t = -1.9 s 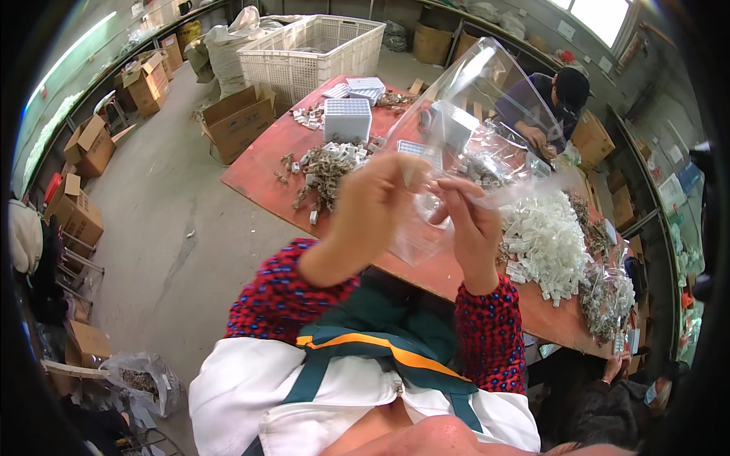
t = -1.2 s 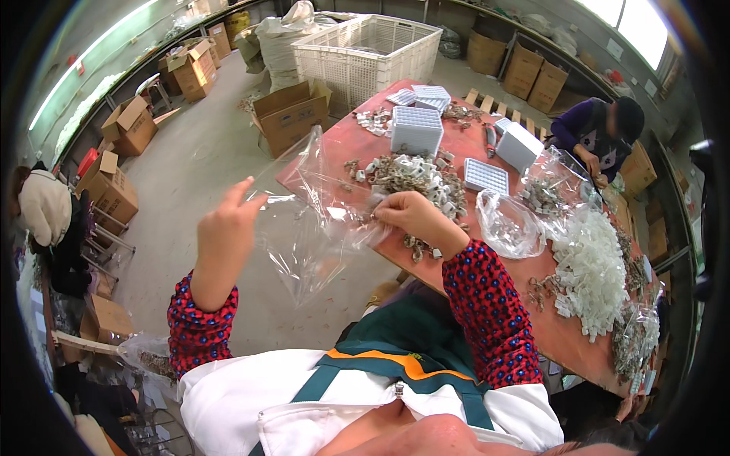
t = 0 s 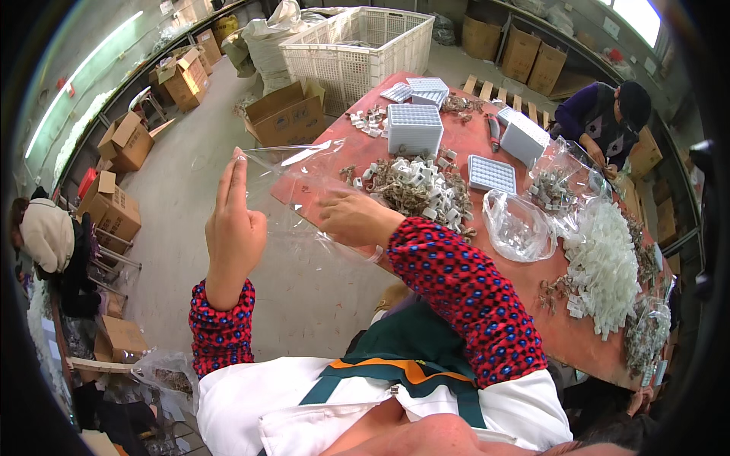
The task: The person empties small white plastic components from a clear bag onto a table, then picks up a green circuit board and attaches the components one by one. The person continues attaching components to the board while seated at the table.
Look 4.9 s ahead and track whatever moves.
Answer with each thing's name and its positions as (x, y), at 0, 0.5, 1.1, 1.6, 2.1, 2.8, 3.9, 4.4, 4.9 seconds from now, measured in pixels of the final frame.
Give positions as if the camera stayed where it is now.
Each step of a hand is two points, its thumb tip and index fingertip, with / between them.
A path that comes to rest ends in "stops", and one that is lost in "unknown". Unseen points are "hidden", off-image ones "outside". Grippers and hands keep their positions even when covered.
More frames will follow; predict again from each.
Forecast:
clear plastic bag: (302, 194) (311, 163) (361, 183) (360, 177) (343, 136) (360, 156) (356, 163) (362, 165) (372, 171)
bunch of white plastic and metal components: (420, 190) (409, 209) (431, 198) (416, 193) (399, 189) (423, 182) (411, 209) (407, 210) (423, 203)
left hand: (241, 210)/(239, 152) (281, 136)/(273, 93) (366, 143)/(360, 95) (379, 146)/(383, 97) (367, 190)/(386, 130) (345, 153)/(330, 103) (335, 152)/(334, 102) (344, 150)/(335, 103) (359, 153)/(344, 108)
right hand: (335, 232)/(328, 226) (402, 225)/(382, 180) (452, 165)/(453, 151) (392, 163)/(384, 149) (377, 128)/(370, 129) (435, 123)/(409, 128) (424, 183)/(422, 141) (413, 206)/(408, 164) (445, 151)/(442, 128)

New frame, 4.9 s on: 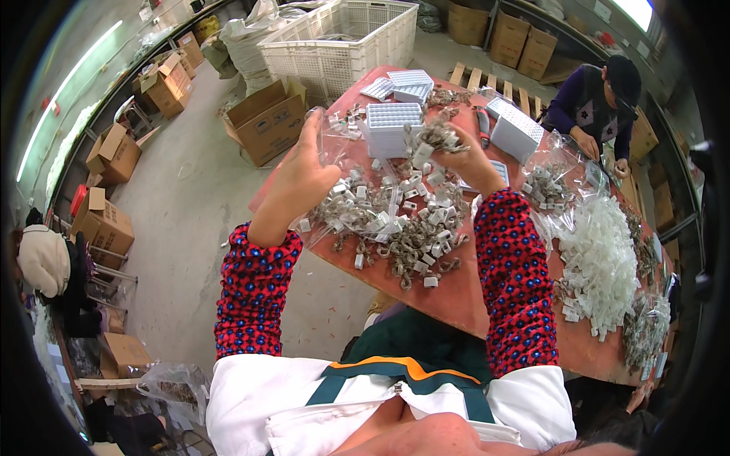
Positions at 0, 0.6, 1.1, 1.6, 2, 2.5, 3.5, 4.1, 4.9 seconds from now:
clear plastic bag: (348, 185) (342, 198) (336, 182) (354, 185) (355, 184) (340, 203) (318, 173) (327, 171) (331, 172)
bunch of white plastic and metal components: (405, 214) (371, 219) (384, 216) (399, 208) (400, 190) (347, 214) (331, 200) (353, 199) (331, 198)
left hand: (331, 167)/(314, 117) (331, 188)/(328, 126) (321, 171)/(310, 119) (332, 179)/(324, 123) (330, 178)/(315, 122) (322, 181)/(312, 124) (247, 149)/(240, 111) (296, 168)/(300, 135) (303, 182)/(286, 130)
right hand: (428, 155)/(425, 129) (327, 167)/(326, 164) (419, 281)/(408, 213) (437, 217)/(429, 195) (416, 170)/(412, 147) (310, 169)/(307, 146) (381, 155)/(391, 152) (393, 227)/(379, 190) (441, 153)/(439, 130)

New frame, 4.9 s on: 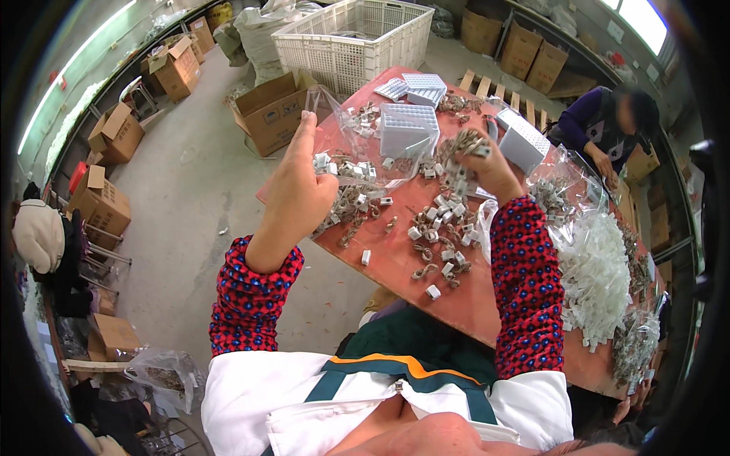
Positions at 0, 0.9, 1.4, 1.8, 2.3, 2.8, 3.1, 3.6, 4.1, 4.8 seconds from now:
right hand: (453, 157)/(453, 135) (431, 257)/(443, 188) (409, 243)/(413, 191) (414, 225)/(414, 203) (464, 158)/(460, 152) (343, 127)/(338, 121) (427, 164)/(429, 142) (426, 271)/(445, 218) (405, 228)/(408, 205) (402, 93)/(389, 94)

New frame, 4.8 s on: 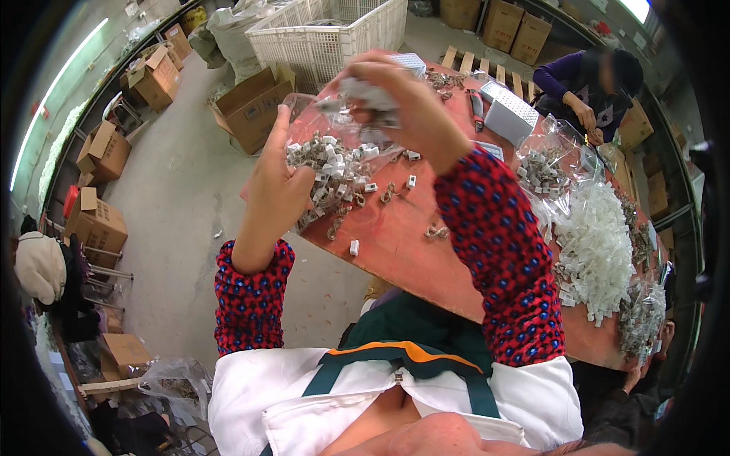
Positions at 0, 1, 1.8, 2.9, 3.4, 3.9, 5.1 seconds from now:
clear plastic bag: (331, 160) (333, 167) (325, 162) (315, 174) (318, 163) (306, 143) (314, 157)
bunch of white plastic and metal components: (331, 173) (330, 178) (322, 177) (316, 182) (316, 174) (304, 154) (310, 171)
left hand: (299, 171)/(282, 111) (319, 130)/(310, 127) (293, 152)/(290, 92) (294, 156)/(292, 92) (290, 121)/(287, 104) (373, 145)/(374, 141) (332, 114)/(332, 108)
right hand: (368, 76)/(356, 78) (387, 184)/(406, 135) (385, 215)/(386, 180) (304, 139)/(302, 132) (414, 220)/(430, 168) (412, 236)/(421, 199) (382, 216)/(380, 188)

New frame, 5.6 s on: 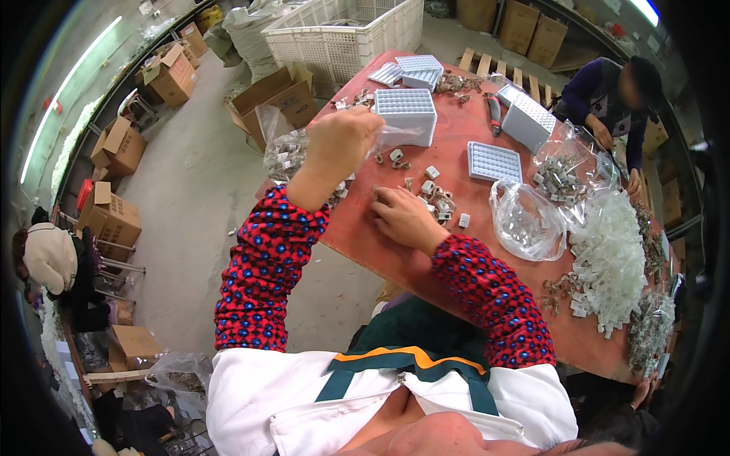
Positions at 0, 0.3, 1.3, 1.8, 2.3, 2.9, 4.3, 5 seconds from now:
clear plastic bag: (294, 154) (309, 156) (331, 163) (335, 162) (346, 167) stops
bunch of white plastic and metal components: (292, 157) (307, 162) (335, 169) (333, 166) (344, 172) stops
left hand: (377, 129)/(379, 125) (394, 158)/(398, 125) (321, 181)/(328, 173) (329, 213)/(329, 208) (328, 178)/(330, 153) (314, 162)/(320, 122) (319, 165)/(300, 109) (320, 167)/(303, 109)
right hand: (378, 222)/(374, 208) (412, 192)/(410, 175) (363, 175)/(358, 152) (398, 95)/(403, 101) (431, 234)/(451, 182) (427, 218)/(425, 200) (471, 211)/(477, 186) (462, 208)/(459, 201)

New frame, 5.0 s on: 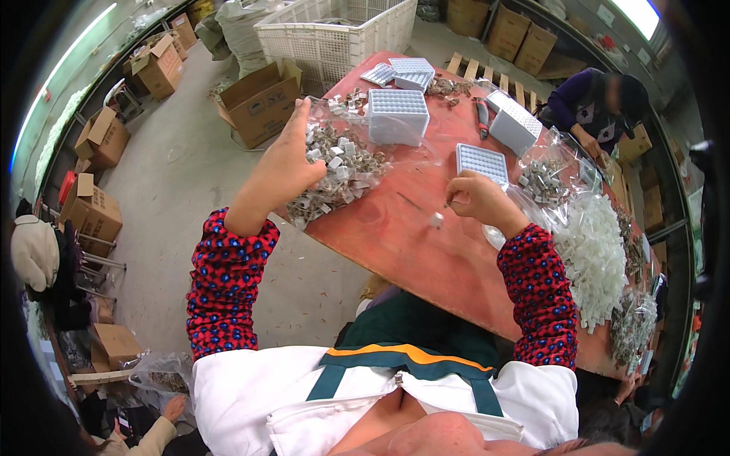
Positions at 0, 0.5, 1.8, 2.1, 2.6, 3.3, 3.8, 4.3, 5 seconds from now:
clear plastic bag: (340, 163) (343, 164) (285, 316) (321, 315) hidden hidden hidden hidden hidden
bunch of white plastic and metal components: (339, 169) (341, 169) (287, 322) (320, 318) hidden hidden hidden hidden hidden
plastic bag of dark metal parts: hidden hidden hidden hidden hidden (547, 380) (547, 380) (505, 392) (512, 393)
left hand: (317, 161)/(301, 103) (316, 156)/(304, 96) (254, 283)/(258, 275) (310, 299)/(317, 292) (400, 287)/(403, 281) (401, 283)/(403, 278) (397, 282)/(400, 276) (382, 279)/(387, 273) (478, 336)/(476, 337)
right hand: (451, 207)/(449, 199) (374, 110)/(378, 92) (515, 324)/(512, 313) (520, 331)/(515, 323) (510, 345)/(507, 338) (527, 362)/(525, 355) (532, 362)/(530, 356) (512, 405)/(509, 405) (517, 414)/(514, 414)

